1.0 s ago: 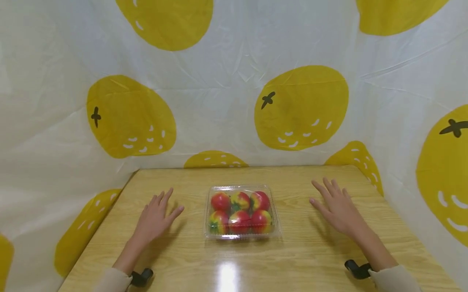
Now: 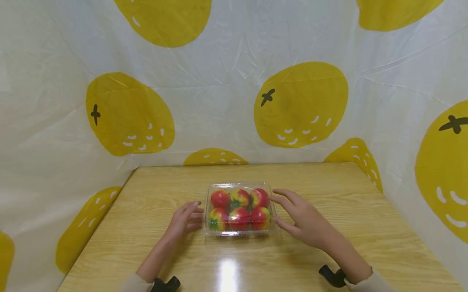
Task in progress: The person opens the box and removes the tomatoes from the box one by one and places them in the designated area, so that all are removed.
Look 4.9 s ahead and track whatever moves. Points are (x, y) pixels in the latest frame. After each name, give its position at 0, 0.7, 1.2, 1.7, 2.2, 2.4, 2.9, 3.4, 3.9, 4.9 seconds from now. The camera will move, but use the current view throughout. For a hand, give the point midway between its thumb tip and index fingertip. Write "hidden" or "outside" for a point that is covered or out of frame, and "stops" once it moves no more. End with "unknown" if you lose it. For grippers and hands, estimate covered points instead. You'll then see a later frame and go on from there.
left hand: (203, 204) (209, 208) (210, 208) (210, 208) (207, 209) (206, 212) stops
right hand: (275, 210) (248, 226) (241, 227) (237, 227) stops

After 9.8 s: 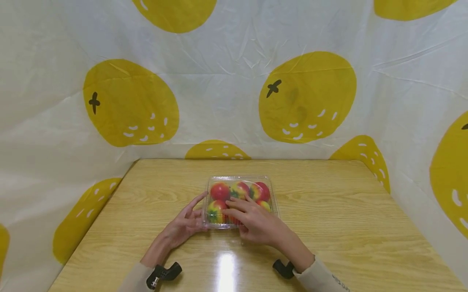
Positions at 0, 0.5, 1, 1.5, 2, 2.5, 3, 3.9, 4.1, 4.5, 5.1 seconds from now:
right hand: (236, 220) (236, 219) (235, 219) (245, 215) (255, 213) (257, 214) (256, 212) (256, 208) (258, 202) (257, 200) (257, 193)

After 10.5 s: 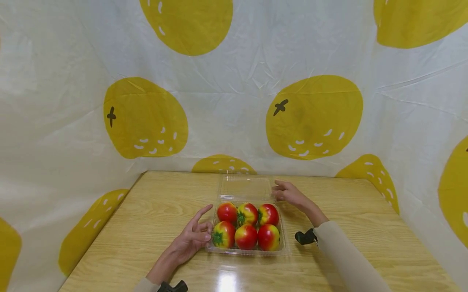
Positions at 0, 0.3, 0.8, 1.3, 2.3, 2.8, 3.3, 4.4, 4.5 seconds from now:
right hand: (278, 188) (279, 187) (279, 186) (283, 181) (273, 194) (268, 214) (269, 231) (270, 236) (269, 235)

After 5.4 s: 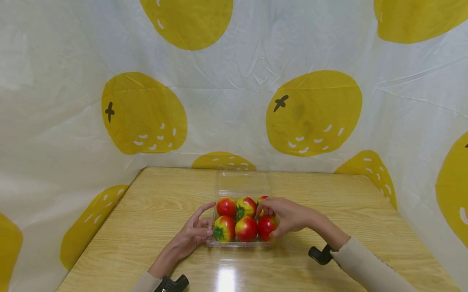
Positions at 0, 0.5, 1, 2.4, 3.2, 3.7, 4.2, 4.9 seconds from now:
red and yellow tomato: (268, 228) (269, 227) (269, 227) (271, 224) (271, 221) (270, 219) (272, 215) (273, 210)
right hand: (270, 228) (269, 226) (271, 227) (273, 227) (273, 224) (272, 221) (271, 215) (274, 212)

